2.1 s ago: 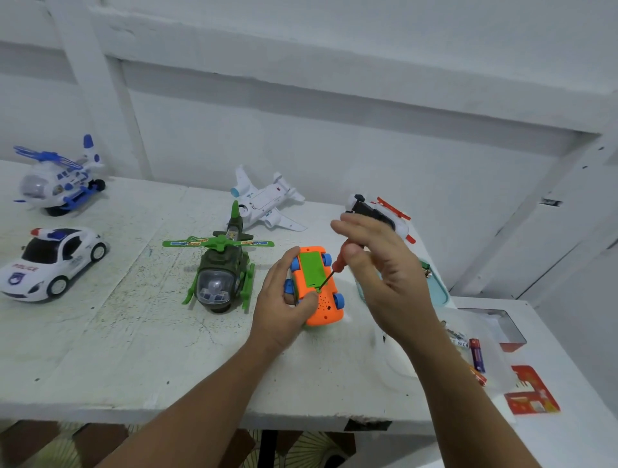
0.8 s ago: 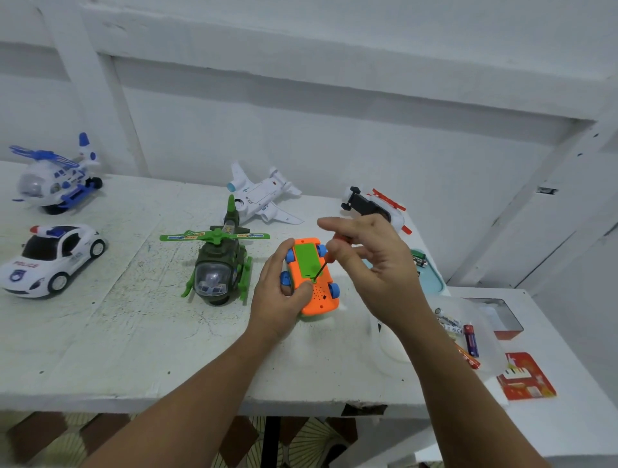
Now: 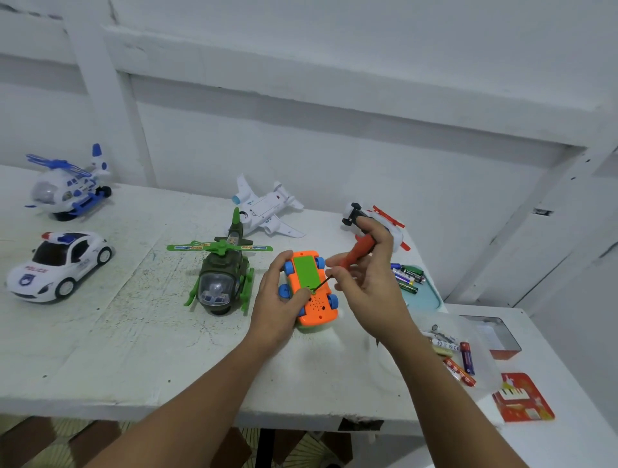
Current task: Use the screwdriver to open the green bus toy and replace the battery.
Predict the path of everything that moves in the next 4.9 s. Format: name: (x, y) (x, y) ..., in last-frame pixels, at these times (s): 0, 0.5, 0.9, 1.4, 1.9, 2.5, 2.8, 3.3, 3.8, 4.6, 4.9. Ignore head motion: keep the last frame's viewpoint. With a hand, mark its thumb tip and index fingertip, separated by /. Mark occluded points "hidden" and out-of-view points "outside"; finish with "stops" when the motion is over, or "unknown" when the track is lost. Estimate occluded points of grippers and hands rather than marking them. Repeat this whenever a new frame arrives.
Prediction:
green and orange toy bus: (311, 290) (317, 282) (323, 275) (327, 272) (327, 274) (322, 284) (317, 290) (316, 293) (308, 288) (320, 287) (353, 285)
red-handled screwdriver: (348, 261) (371, 257) (376, 252) (381, 259) (385, 264) (374, 264) (351, 272) (360, 277) (372, 285) (386, 242) (407, 234)
green battery cover: (307, 271) (308, 262) (310, 250) (312, 245) (316, 248) (316, 257) (310, 267) (321, 268) (340, 275) hidden hidden
green AA battery: hidden hidden hidden hidden hidden hidden hidden (319, 284) (317, 279) (329, 273) (355, 269)
green AA battery: hidden hidden hidden hidden hidden hidden hidden (308, 282) (304, 278) (317, 273) (347, 270)
left hand: (311, 289)/(295, 250) (310, 273)/(293, 242) (316, 264)/(301, 240) (323, 263)/(308, 239) (325, 264)/(307, 240) (331, 283)/(312, 246) (321, 297)/(307, 256) (316, 301)/(303, 263) (306, 297)/(297, 260) (322, 294)/(308, 244) (351, 289)/(339, 241)
right hand: (335, 264)/(351, 219) (359, 255)/(396, 218) (364, 254)/(400, 221) (366, 261)/(404, 240) (369, 267)/(409, 239) (351, 258)/(374, 227) (327, 277)/(342, 234) (341, 279)/(353, 237) (354, 283)/(373, 252) (367, 235)/(407, 212) (386, 235)/(435, 201)

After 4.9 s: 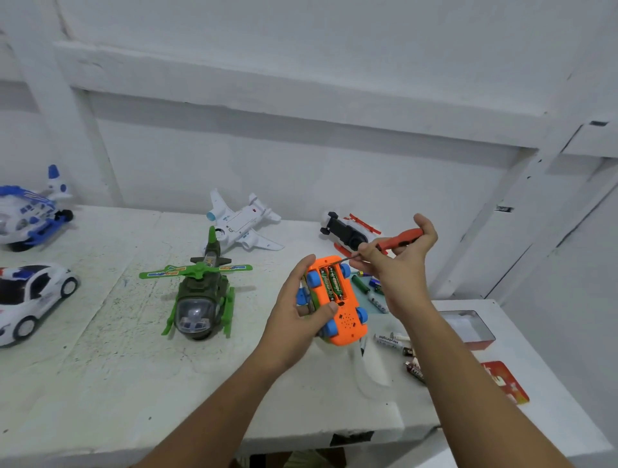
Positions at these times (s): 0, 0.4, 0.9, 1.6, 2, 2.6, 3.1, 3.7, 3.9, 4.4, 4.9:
green and orange toy bus: (335, 300) (370, 298) (401, 312) (409, 319) (406, 312) (411, 315) (416, 323) (358, 294) (331, 295) (304, 303) (304, 295)
red-handled screwdriver: (384, 245) (422, 242) (454, 262) (493, 295) (460, 298) (457, 308) (480, 317) (435, 293) (401, 270) (331, 284) (334, 330)
green AA battery: (336, 282) (362, 278) (395, 291) (414, 317) (436, 373) stops
green AA battery: (328, 285) (355, 280) (391, 294) (390, 293) (390, 293) (388, 294) (386, 325) (383, 366) stops
left hand: (333, 304)/(319, 257) (368, 300)/(354, 251) (401, 316)/(398, 265) (410, 325)/(416, 272) (406, 320)/(395, 264) (410, 324)/(403, 271) (414, 330)/(415, 277) (351, 295)/(326, 256) (327, 296)/(301, 256) (299, 302)/(285, 263) (298, 294)/(282, 255)
right hand: (364, 248)/(408, 212) (399, 244)/(443, 204) (434, 262)/(477, 225) (471, 297)/(508, 259) (439, 303)/(485, 262) (441, 309)/(475, 280) (465, 318)/(511, 280) (417, 291)/(442, 263) (386, 273)/(404, 241) (326, 281)/(331, 261) (317, 289)/(316, 277)

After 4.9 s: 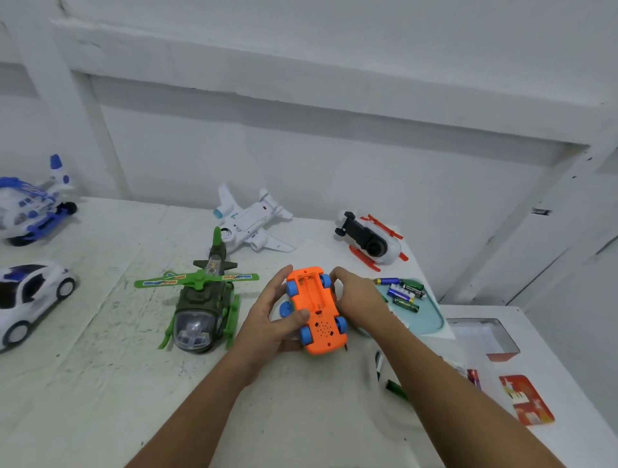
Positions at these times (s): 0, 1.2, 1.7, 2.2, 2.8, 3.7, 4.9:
green and orange toy bus: (316, 311) (328, 306) (333, 304) (348, 298) (351, 300) (338, 301) (310, 283)
green and black battery: hidden (319, 287) (323, 286) (337, 284) (340, 287) (328, 288) hidden
green and black battery: (406, 305) (406, 305) (406, 305) (402, 301) (388, 271) (340, 285) hidden
left hand: (309, 310)/(293, 264) (329, 314)/(308, 264) (333, 311)/(313, 263) (343, 301)/(323, 258) (346, 305)/(328, 259) (332, 310)/(312, 263) (301, 296)/(317, 260)
right hand: (330, 300)/(329, 286) (324, 287)/(315, 279) (329, 292)/(322, 280) (416, 307)/(391, 296) (390, 262)/(377, 265) (333, 272)/(330, 266) (333, 289)/(327, 273)

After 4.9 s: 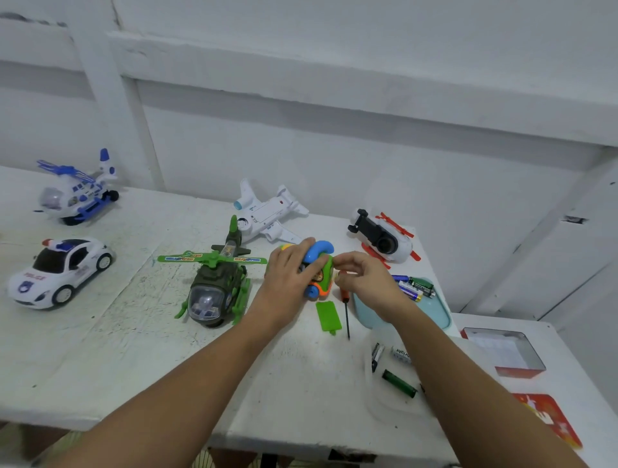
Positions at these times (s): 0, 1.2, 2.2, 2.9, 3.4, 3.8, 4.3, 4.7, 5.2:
green and orange toy bus: (315, 271) (299, 289) (291, 321) (283, 325) stops
green battery cover: (328, 317) (330, 320) (318, 286) (279, 306) (279, 306) (277, 303) stops
green and black battery: hidden (303, 275) (281, 306) hidden hidden hidden hidden hidden hidden
green and black battery: hidden (307, 274) (288, 304) hidden hidden hidden hidden hidden hidden
left hand: (307, 284)/(323, 250) (300, 285)/(279, 248) (289, 328)/(266, 286) (284, 334)/(267, 291) (284, 331)/(264, 283) (279, 324)/(266, 282) (282, 321)/(256, 283) stops
right hand: (336, 278)/(331, 263) (332, 315)/(328, 302) (323, 305)/(317, 281) (286, 316)/(281, 294) (297, 307)/(281, 295) (315, 301)/(298, 289) (319, 291)/(312, 291) (324, 288)/(321, 298) (297, 315)/(293, 315)

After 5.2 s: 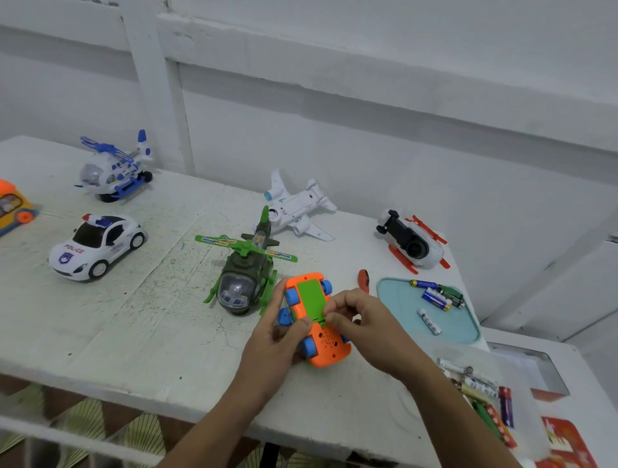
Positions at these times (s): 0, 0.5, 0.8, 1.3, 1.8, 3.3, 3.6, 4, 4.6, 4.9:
green and orange toy bus: (316, 318) (315, 320) (316, 320) (330, 310) (332, 300) (342, 297) stops
red-handled screwdriver: (364, 284) (364, 284) (364, 284) (364, 284) (371, 299) (388, 247) (390, 247) (390, 246) (389, 237) (392, 238)
green battery cover: (312, 299) (313, 299) (313, 299) (323, 287) (325, 279) (336, 277) stops
left hand: (307, 318)/(287, 276) (309, 320)/(287, 276) (307, 319)/(286, 276) (321, 301)/(305, 272) (323, 292)/(305, 266) (333, 289)/(313, 264) (333, 291)/(314, 265) (335, 291)/(315, 266) (339, 286)/(318, 264) (338, 285)/(318, 263)
right hand: (327, 312)/(324, 313) (325, 319)/(323, 321) (325, 321)/(323, 321) (338, 306)/(334, 302) (368, 279)/(358, 268) (387, 234)/(404, 209) (389, 234)/(405, 208) (390, 232)/(406, 204) (377, 226)/(387, 192) (369, 227)/(390, 199)

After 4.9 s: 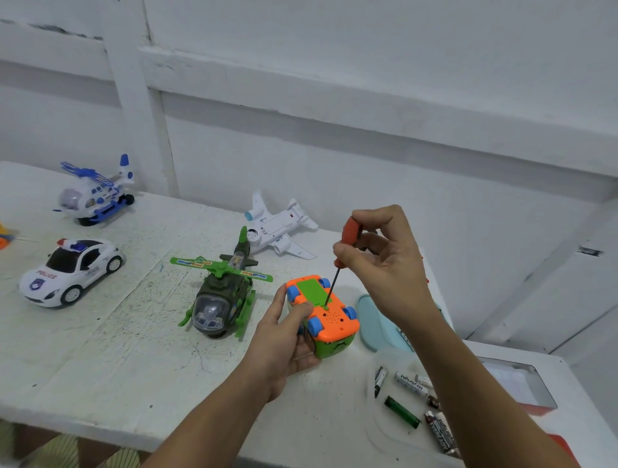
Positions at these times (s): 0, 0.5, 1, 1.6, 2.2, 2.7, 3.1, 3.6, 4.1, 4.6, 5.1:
green and orange toy bus: (322, 315) (325, 313) (327, 310) (328, 311) (329, 310) (327, 307) (312, 307) (303, 310) (309, 307) (320, 290) (344, 265)
red-handled screwdriver: (342, 258) (346, 254) (353, 251) (357, 255) (365, 261) (368, 257) (383, 239) (338, 312) (351, 317) stops
green battery cover: (314, 292) (317, 291) (318, 288) (319, 288) (320, 286) (320, 285) (306, 288) (296, 292) (301, 289) (312, 272) hidden
left hand: (313, 304)/(294, 282) (316, 304)/(298, 279) (317, 299)/(298, 275) (317, 302)/(298, 275) (318, 300)/(297, 274) (317, 297)/(295, 272) (302, 303)/(289, 274) (293, 308)/(286, 278) (296, 304)/(287, 270) (306, 282)/(307, 254) (319, 275)/(327, 241)
right hand: (336, 246)/(353, 219) (336, 234)/(349, 212) (337, 227)/(348, 203) (354, 220)/(345, 198) (336, 228)/(343, 196) (335, 229)/(342, 200) (375, 237)/(398, 204) (328, 318)/(327, 290) (341, 296)/(334, 275) (341, 290)/(336, 284) (362, 272)/(361, 256)

